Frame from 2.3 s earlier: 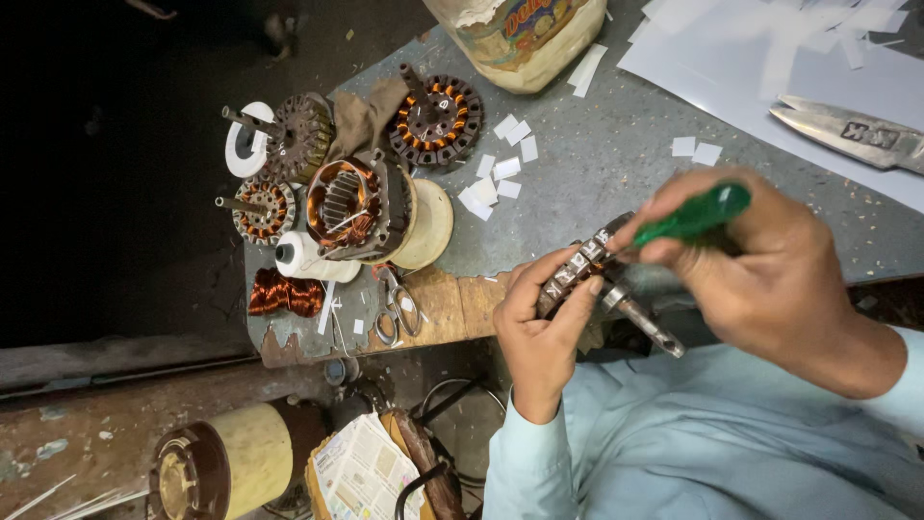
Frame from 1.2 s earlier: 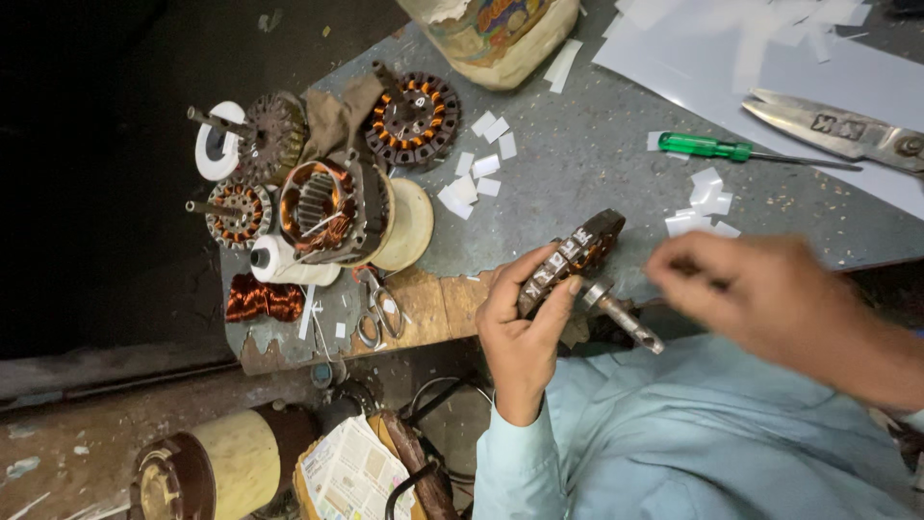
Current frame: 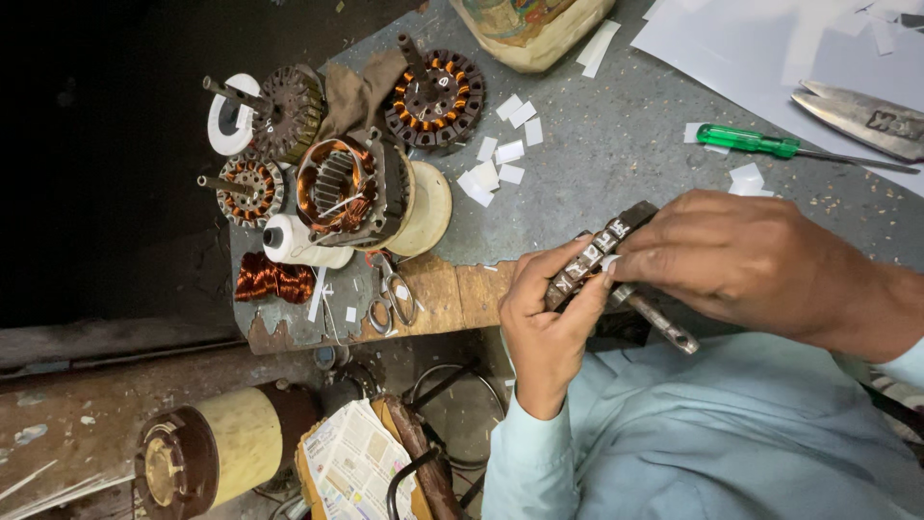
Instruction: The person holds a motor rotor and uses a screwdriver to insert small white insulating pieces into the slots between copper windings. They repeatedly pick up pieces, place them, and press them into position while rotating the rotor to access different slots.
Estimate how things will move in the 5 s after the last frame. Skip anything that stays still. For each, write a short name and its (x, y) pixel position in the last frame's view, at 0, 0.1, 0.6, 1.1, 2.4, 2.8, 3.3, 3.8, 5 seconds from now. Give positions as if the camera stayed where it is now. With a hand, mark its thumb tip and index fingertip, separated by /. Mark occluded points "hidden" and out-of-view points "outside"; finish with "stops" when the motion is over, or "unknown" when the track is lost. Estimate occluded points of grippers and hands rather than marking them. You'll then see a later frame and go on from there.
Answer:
motor rotor with steel shaft: (601, 257) (600, 256) (596, 258) (594, 274) (594, 265) (599, 251) (603, 249) (596, 257) (584, 265)
green-handled screwdriver: (790, 149) (790, 149) (790, 149) (790, 149) (755, 148) (750, 347) (744, 369) (714, 341) (756, 418)
small white insulating piece: (609, 263) (608, 261) (603, 263) (599, 283) (586, 260) (588, 246) (592, 249) (583, 255) hidden
left hand: (605, 273)/(582, 241) (602, 274)/(581, 239) (592, 285)/(574, 246) (598, 293)/(580, 255) (587, 285)/(568, 252) (593, 271)/(570, 242) (597, 272)/(579, 243) (594, 277)/(572, 251) (576, 287)/(556, 253)
right hand: (664, 279)/(619, 261) (659, 280)/(620, 263) (647, 303)/(605, 270) (619, 286)/(584, 247) (762, 169)/(776, 157) (738, 362)/(731, 363) (679, 355)/(671, 347) (668, 330)/(657, 329) (670, 381)/(666, 359)

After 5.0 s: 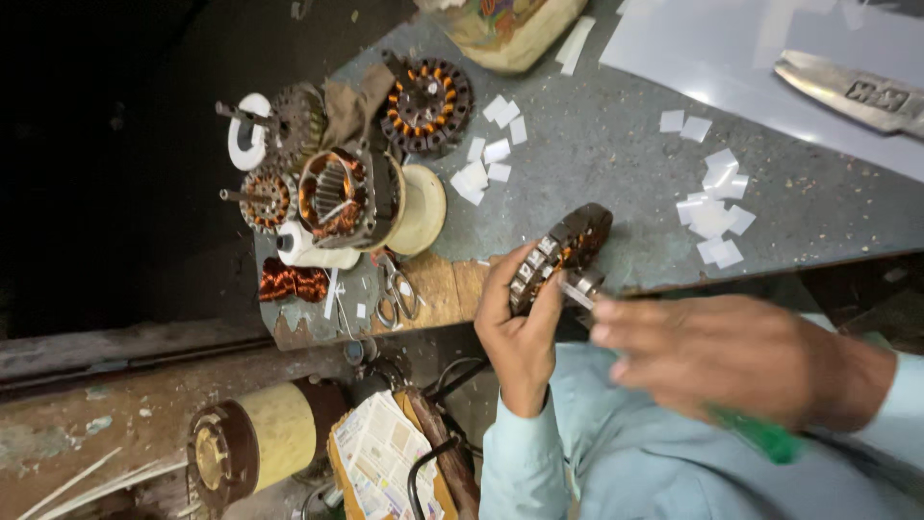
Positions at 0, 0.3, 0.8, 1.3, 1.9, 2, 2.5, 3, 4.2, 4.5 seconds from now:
motor rotor with steel shaft: (562, 259) (562, 260) (551, 276) (559, 262) (565, 259) (568, 257) (571, 255) stops
green-handled screwdriver: (707, 407) (675, 215) (585, 233) (649, 191) (794, 121) (790, 124) stops
small white insulating piece: (738, 220) (738, 220) (738, 220) (738, 220) (738, 220) (738, 220) (740, 215) (758, 263) (570, 258) (574, 261)
left hand: (556, 280)/(534, 248) (563, 283)/(532, 252) (570, 287)/(540, 251) (567, 277)/(543, 249) (563, 281)/(538, 251) (565, 284)/(540, 254) (567, 279)/(542, 247) (573, 275)/(547, 245) (576, 270)/(556, 241) (576, 282)/(554, 241)
right hand: (633, 371)/(627, 351) (668, 225)/(664, 186) (589, 266)/(599, 235) (647, 207)/(664, 172) (766, 140)/(784, 91) (763, 145)/(776, 117) (779, 262)/(757, 227) (754, 284)/(743, 258) (623, 283)/(580, 267) (602, 260)/(568, 216)

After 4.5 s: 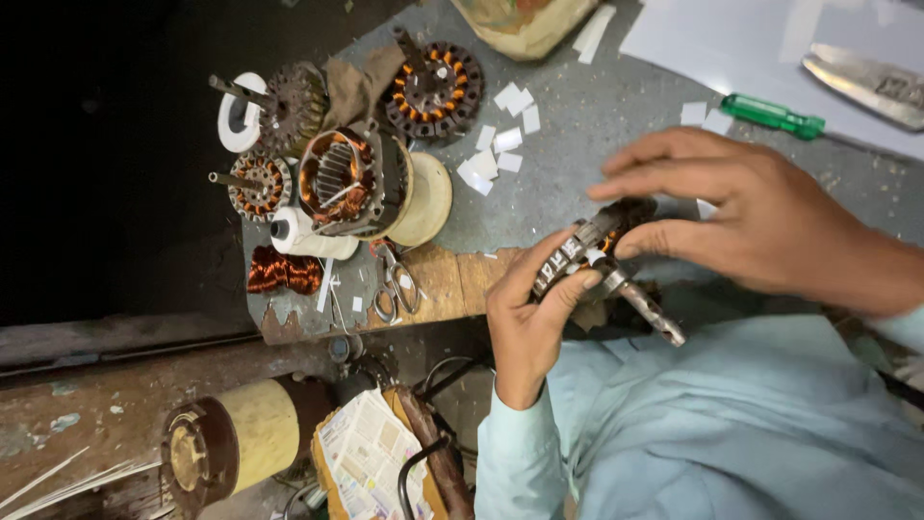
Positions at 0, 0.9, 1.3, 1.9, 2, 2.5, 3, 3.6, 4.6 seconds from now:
green-handled screwdriver: (814, 129) (801, 133) (809, 113) (717, 325) (717, 333) (688, 344) (752, 378) (697, 335) (678, 343)
small white insulating piece: (595, 256) (596, 247) (580, 248) (581, 250) (580, 246) (579, 240) (588, 241) (579, 241) (585, 247)
right hand: (626, 254)/(592, 208) (792, 130)/(825, 95) (790, 139)/(822, 113) (673, 328)/(706, 329) (661, 329)/(696, 334) (650, 363)/(645, 348) (666, 360)/(658, 341) (651, 356)/(631, 340) (640, 354)/(625, 334)

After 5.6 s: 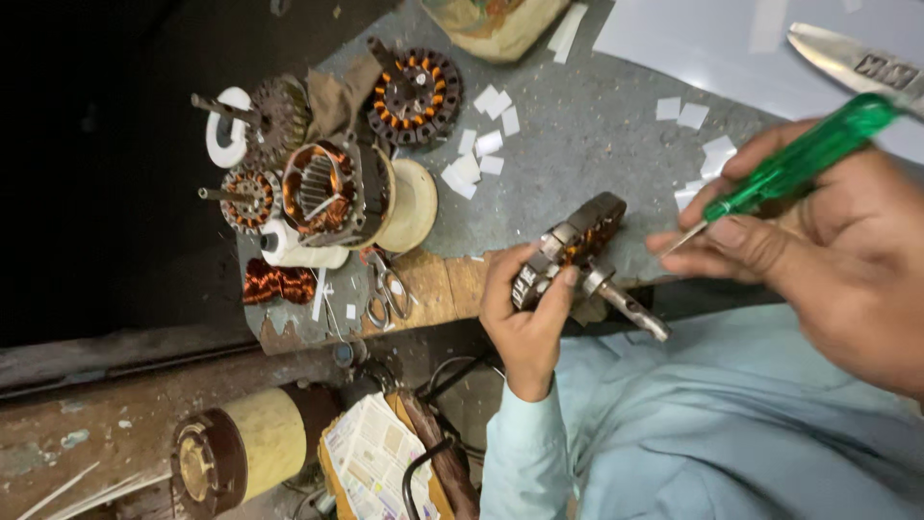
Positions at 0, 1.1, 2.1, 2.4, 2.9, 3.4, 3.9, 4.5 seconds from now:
green-handled screwdriver: (736, 202) (709, 179) (794, 126) stops
small white insulating piece: hidden hidden (725, 245) (679, 244) (581, 241) (587, 243) (584, 244) (590, 252)
left hand: (571, 269)/(539, 245) (580, 264)/(555, 234) (575, 274)/(548, 241) (577, 271)/(555, 235) (585, 261)/(563, 225) (592, 260)/(571, 225) (588, 258)/(567, 225) (591, 274)/(567, 229)
right hand: (722, 214)/(724, 169) (686, 197)/(718, 149) (745, 282)/(737, 256) (737, 262)/(725, 244) (633, 247)/(609, 229) (632, 257)/(602, 239) (632, 251)/(601, 244) (611, 243)/(577, 200)

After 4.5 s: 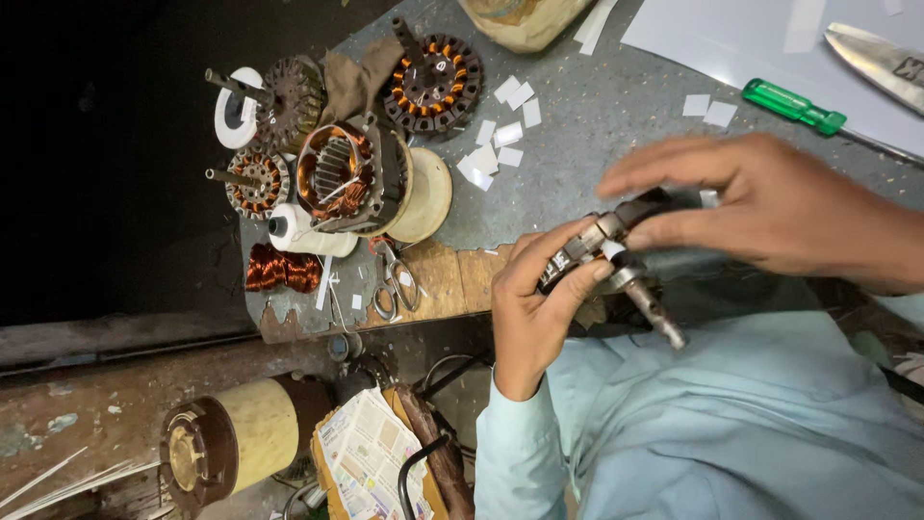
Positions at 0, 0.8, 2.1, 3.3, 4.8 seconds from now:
motor rotor with steel shaft: (602, 243) (595, 243) (593, 238) (594, 239) (570, 267)
green-handled screwdriver: (836, 126) (836, 126) (728, 335) (738, 351) (618, 219)
small white insulating piece: (612, 248) (598, 238) (578, 234) (580, 238) hidden
left hand: (608, 272)/(586, 225) (597, 257)/(579, 226) (586, 258)/(563, 231) (589, 261)/(565, 235) (585, 274)/(549, 229)
right hand: (634, 240)/(600, 194) (630, 243)/(601, 219) (689, 332)/(704, 328) (662, 332)/(673, 329) (623, 254)/(622, 218)

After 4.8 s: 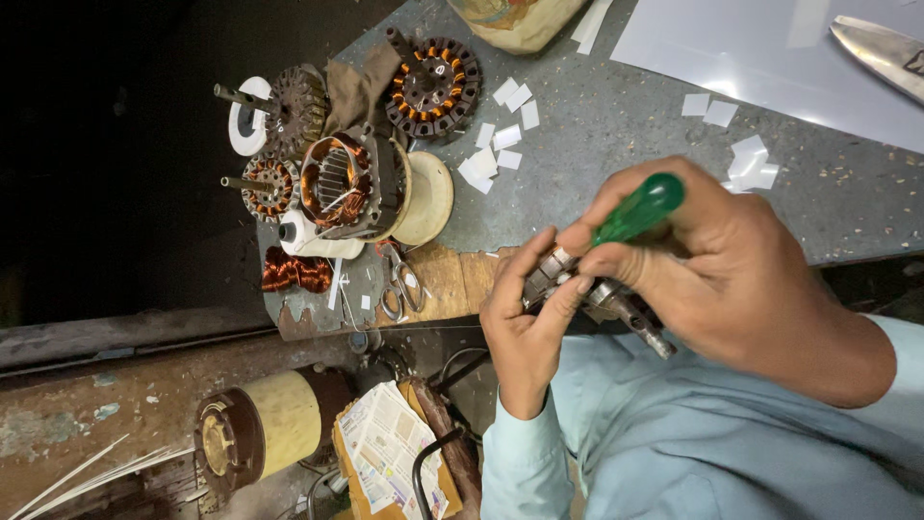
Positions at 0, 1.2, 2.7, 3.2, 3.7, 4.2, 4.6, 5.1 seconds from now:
motor rotor with steel shaft: (569, 274) (585, 255) (590, 247) (592, 245) (591, 252) (626, 307) (627, 312) (591, 247)
green-handled screwdriver: (609, 233) (779, 75) (804, 145) (804, 145) (804, 145) (804, 145) (804, 145) (795, 140)
small white insulating piece: (739, 244) (739, 244) (593, 255) (599, 252) (598, 259) (620, 303) (623, 306) hidden
left hand: (584, 282)/(548, 236) (584, 281)/(559, 247) (599, 268)/(571, 234) (591, 271)/(574, 235) (596, 270)/(573, 239) (624, 319)/(604, 290) (639, 330)/(610, 296) (579, 267)/(555, 239)
right hand: (615, 267)/(614, 231) (707, 126)/(712, 90) (635, 264)/(617, 245) (650, 287)/(601, 263) (613, 259)/(588, 233) (663, 321)/(628, 279) (667, 326)/(638, 285) (772, 154)/(793, 126)

